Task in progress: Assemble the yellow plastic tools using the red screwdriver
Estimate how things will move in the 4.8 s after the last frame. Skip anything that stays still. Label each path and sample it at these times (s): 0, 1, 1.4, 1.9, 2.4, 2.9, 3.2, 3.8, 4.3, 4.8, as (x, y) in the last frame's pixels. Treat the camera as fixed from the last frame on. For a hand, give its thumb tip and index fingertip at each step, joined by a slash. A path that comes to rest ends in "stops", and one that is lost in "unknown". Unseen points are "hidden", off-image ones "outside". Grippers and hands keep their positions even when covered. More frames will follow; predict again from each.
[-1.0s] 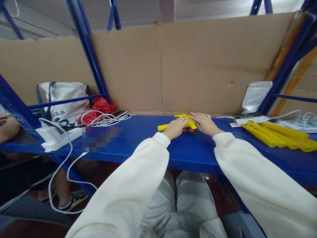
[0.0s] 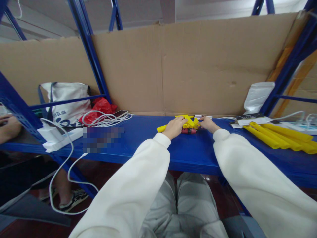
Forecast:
yellow T-shaped plastic scraper: (175, 124) (176, 124) (188, 119) (192, 116) (184, 116) (176, 117) (178, 118) (178, 120) stops
left hand: (179, 124)/(187, 122) (180, 125)/(187, 122) (181, 125)/(188, 116) (187, 126)/(192, 120) (188, 125)/(187, 118) (183, 124)/(182, 120) (183, 126)/(181, 122) (182, 126)/(181, 123) (174, 120)/(172, 116) (142, 119)/(135, 112)

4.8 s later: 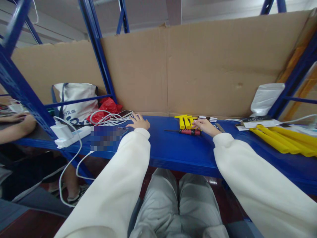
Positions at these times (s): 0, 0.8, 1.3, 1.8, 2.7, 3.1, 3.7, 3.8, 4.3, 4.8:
yellow T-shaped plastic scraper: (266, 138) (266, 138) (266, 138) (268, 135) (244, 126) (235, 116) (192, 117) (192, 117) (189, 118) (190, 120)
black and white card sleeve: (247, 126) (247, 126) (247, 126) (247, 126) (239, 114) (236, 96) (191, 110) (191, 110) (190, 110) (185, 112)
left hand: (146, 119)/(140, 112) (143, 119)/(136, 112) (169, 116)/(169, 112) (170, 117)/(172, 114) (173, 118)/(173, 115) (175, 117)/(174, 114) (187, 115)/(185, 114) (188, 115)/(186, 114) (190, 116)/(191, 115) (178, 108)/(181, 109)
right hand: (190, 121)/(192, 125) (190, 121)/(191, 126) (206, 117)/(203, 119) (247, 129)/(249, 125) (242, 119)/(237, 117) (228, 109)/(231, 104) (195, 118)/(192, 113) (194, 118)/(191, 114) (189, 120)/(190, 109) (191, 113)/(195, 116)

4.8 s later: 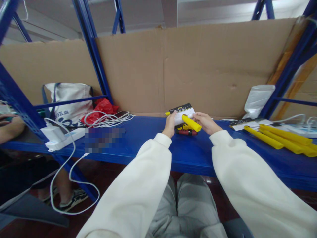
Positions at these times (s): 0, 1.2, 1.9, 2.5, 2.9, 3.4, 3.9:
yellow T-shaped plastic scraper: (187, 120) (168, 122) (175, 127) stops
red and black screwdriver: (184, 132) (184, 132) (184, 132) (188, 130) (200, 121) (207, 114) (206, 114)
black and white card sleeve: (182, 113) hidden (202, 116) (202, 116) hidden hidden hidden
left hand: (176, 108)/(179, 109) (173, 119)/(166, 116) (180, 121)/(180, 119) (183, 126)/(184, 122) stops

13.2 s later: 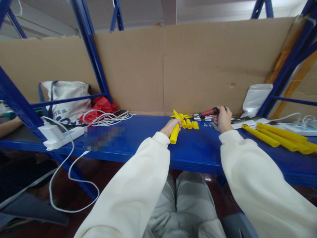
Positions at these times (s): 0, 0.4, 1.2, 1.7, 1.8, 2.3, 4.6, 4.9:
yellow T-shaped plastic scraper: (176, 129) (176, 129) (180, 131) (180, 133) (180, 133) (181, 133) hidden (178, 124)
red and black screwdriver: (205, 113) (199, 120) (189, 131) stops
left hand: (181, 125)/(180, 123) (181, 124)/(180, 122) (187, 127)/(186, 125) (189, 129)/(189, 127) stops
right hand: (216, 103)/(215, 107) (203, 108)/(205, 112) (189, 122)/(193, 122) (188, 122)/(194, 123) (188, 122)/(194, 123) (190, 123)/(194, 124) (211, 123)/(208, 123) (208, 126)/(200, 126)

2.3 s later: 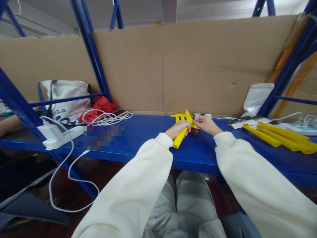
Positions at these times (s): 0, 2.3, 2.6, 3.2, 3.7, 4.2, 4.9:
yellow T-shaped plastic scraper: (182, 133) hidden (178, 124) (175, 127) stops
red and black screwdriver: (191, 131) (191, 131) (191, 131) (191, 131) (191, 131) (188, 130) (205, 111)
right hand: (191, 122)/(195, 123) (212, 123)/(208, 123) (208, 126)/(201, 125) (211, 128)/(204, 126) (204, 123)/(202, 125) (191, 132)/(196, 132) (219, 99)/(221, 110)

